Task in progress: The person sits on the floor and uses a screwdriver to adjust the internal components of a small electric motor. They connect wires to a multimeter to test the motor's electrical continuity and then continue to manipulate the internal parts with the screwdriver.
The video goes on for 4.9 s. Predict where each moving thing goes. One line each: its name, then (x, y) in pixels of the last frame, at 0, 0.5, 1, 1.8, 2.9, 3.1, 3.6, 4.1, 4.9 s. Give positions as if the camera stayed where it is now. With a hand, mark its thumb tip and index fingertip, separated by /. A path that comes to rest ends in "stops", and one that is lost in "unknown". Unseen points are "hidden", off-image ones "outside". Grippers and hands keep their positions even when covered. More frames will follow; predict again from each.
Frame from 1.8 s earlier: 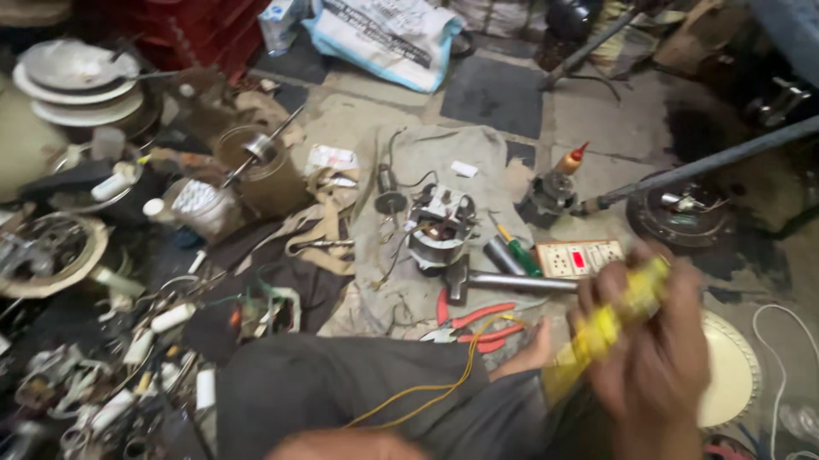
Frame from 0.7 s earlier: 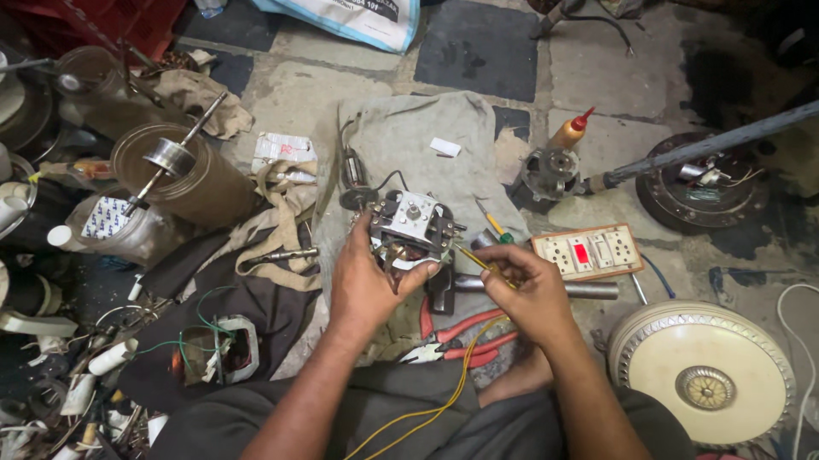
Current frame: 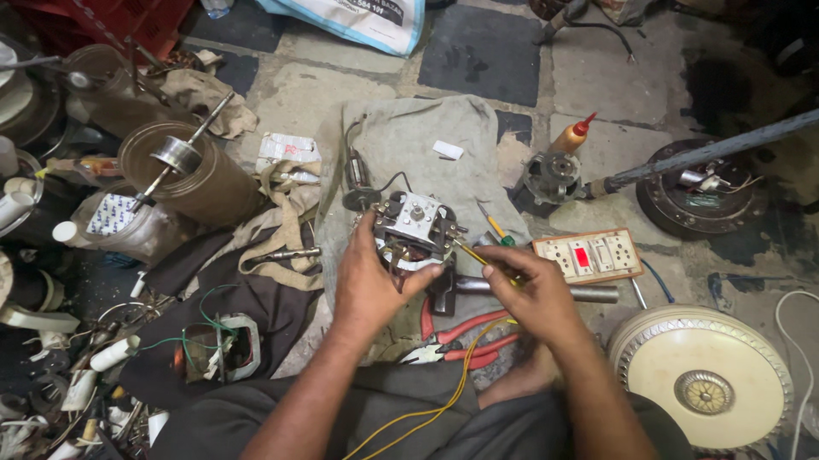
yellow tester screwdriver: (488, 264) (482, 255) (473, 258) (476, 257) (475, 259) (473, 258) (488, 270) (455, 279) (449, 310)
left hand: (441, 273)/(369, 209) (423, 269)/(381, 192) (414, 267)/(378, 190) (414, 275)/(377, 193) (410, 279)/(377, 198) (409, 278)/(376, 198) (406, 277)/(377, 197) (411, 278)/(380, 197) (396, 296)/(375, 208)
right hand: (486, 272)/(480, 251) (476, 261)/(467, 248) (467, 266)/(460, 250) (466, 265)/(461, 256) (465, 269)/(456, 255) (464, 269)/(455, 255) (479, 281)/(478, 260) (433, 282)/(429, 278) (444, 320)/(437, 292)

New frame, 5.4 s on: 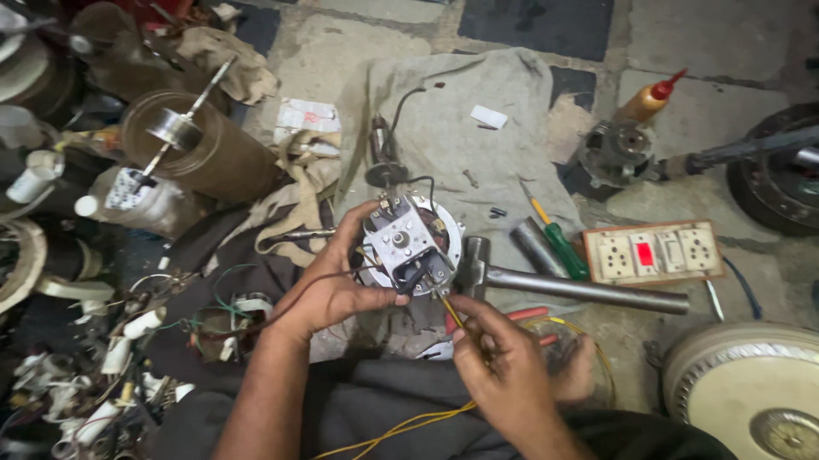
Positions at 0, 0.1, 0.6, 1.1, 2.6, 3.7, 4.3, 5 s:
small electric motor with metal bracket: (409, 247) (401, 253) (375, 268) (376, 269) (356, 278) (357, 278) (393, 250) (395, 237)
yellow tester screwdriver: (463, 326) (456, 330) (422, 336) (414, 330) (380, 332) (415, 326) (467, 320) (468, 285)
left hand: (405, 309)/(385, 204) (399, 312)/(373, 212) (369, 326)/(339, 235) (367, 323)/(341, 236) (332, 290)/(329, 255) (376, 328)/(325, 253) (410, 301)/(350, 220) (415, 286)/(353, 209)
right hand: (455, 339)/(451, 305) (447, 343)/(442, 310) (424, 353)/(412, 324) (419, 343)/(412, 327) (387, 335)/(382, 346) (410, 338)/(412, 344) (451, 283)/(440, 287) (441, 264)/(446, 257)

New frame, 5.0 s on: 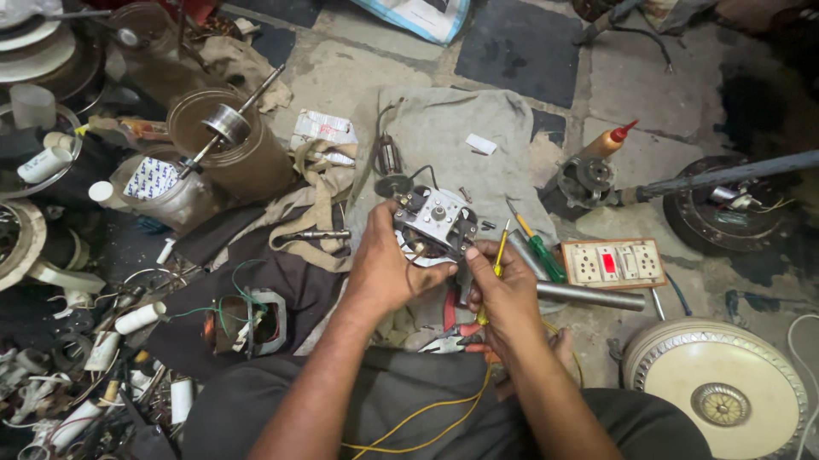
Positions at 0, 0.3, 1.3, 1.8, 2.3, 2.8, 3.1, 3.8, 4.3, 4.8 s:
yellow tester screwdriver: (494, 271) (509, 267) (508, 260) (509, 255) (512, 255) (515, 249) (512, 237) (496, 258) (495, 261) (505, 244)
right hand: (472, 252)/(473, 248) (479, 250)/(481, 245) (486, 241)/(487, 241) (483, 238)/(486, 238) (488, 238)/(488, 237) (486, 239)/(490, 238) (486, 232)/(486, 231) (485, 236)/(483, 231) (484, 242)/(481, 233) (475, 251)/(477, 226)

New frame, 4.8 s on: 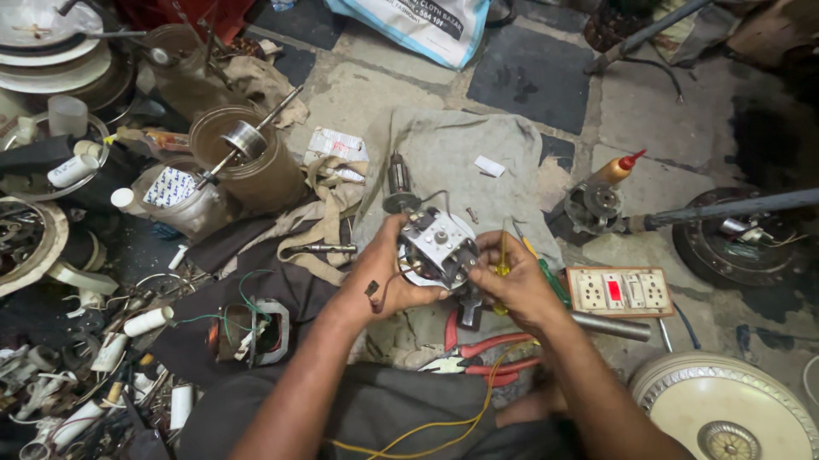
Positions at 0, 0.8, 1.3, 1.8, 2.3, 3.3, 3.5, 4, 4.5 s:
small electric motor with metal bracket: (436, 249) (455, 242) stops
yellow tester screwdriver: (502, 266) (508, 265) (520, 275) (507, 290) (499, 294) (515, 296) (517, 295) stops
left hand: (441, 295)/(409, 217) (471, 280)/(422, 203) (466, 280)/(423, 204) (472, 280)/(429, 207) (468, 281)/(423, 208) (473, 290)/(426, 209) stops
right hand: (471, 272)/(475, 248) (477, 273)/(486, 260) (486, 277)/(496, 264) (488, 282)/(484, 270) (477, 281)/(485, 264) (487, 276)/(493, 276) (488, 275)/(492, 273) stops

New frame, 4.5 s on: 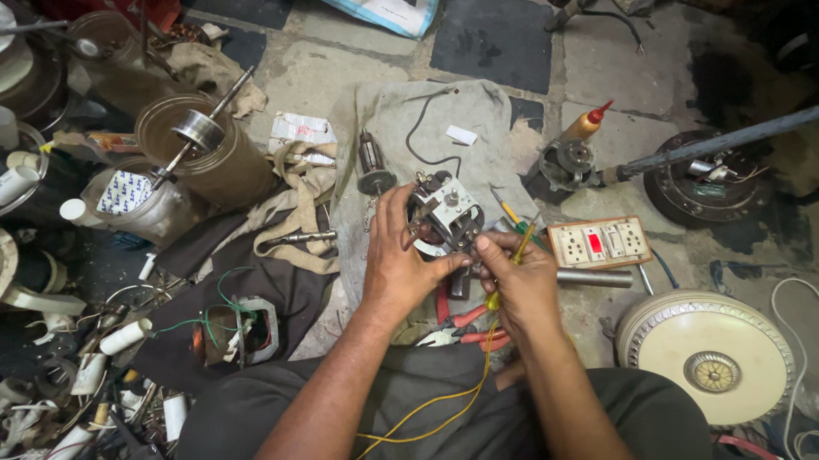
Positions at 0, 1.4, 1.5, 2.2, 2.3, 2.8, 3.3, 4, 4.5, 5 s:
small electric motor with metal bracket: (444, 217) (433, 217) (430, 218) (432, 218) (431, 217) (465, 215) (453, 251) (438, 245) (440, 253) (438, 261)
yellow tester screwdriver: (513, 262) (486, 262) (489, 262) (473, 239) (475, 237) (506, 245) (498, 255) (501, 252) (498, 269) (494, 283)
left hand: (469, 264)/(411, 185) (458, 249)/(396, 187) (457, 248)/(395, 188) (448, 250)/(395, 192) (448, 252)/(394, 193) (472, 272)/(501, 221) (463, 246)/(484, 209) (453, 242)/(458, 230) (456, 243)/(461, 237) (456, 237)/(456, 232)
right hand: (481, 241)/(483, 240) (472, 249)/(463, 239) (469, 253)/(463, 238) (460, 241)/(473, 231) (460, 239)/(473, 231) (483, 244)/(492, 232) (470, 250)/(474, 238) (465, 248)/(470, 248) (465, 257)/(469, 254) (473, 258)/(480, 260)

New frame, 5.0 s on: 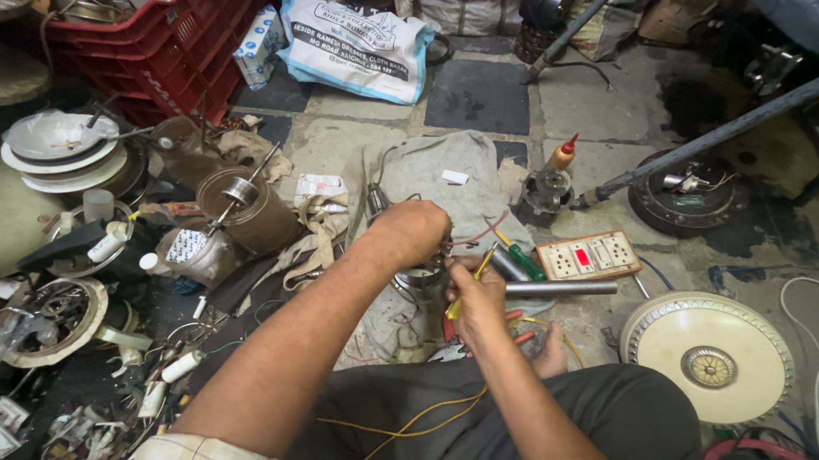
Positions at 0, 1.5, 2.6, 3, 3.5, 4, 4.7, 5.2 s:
yellow tester screwdriver: (471, 281) (475, 273) (472, 274) (464, 274) (460, 266) (461, 269) (462, 264) (471, 266)
right hand: (451, 261)/(458, 263) (459, 256)/(461, 255) (451, 251)/(457, 253) (450, 260)/(455, 256) (436, 261)/(446, 243) (436, 264)/(449, 252) (441, 260)/(450, 249) (439, 261)/(453, 245)

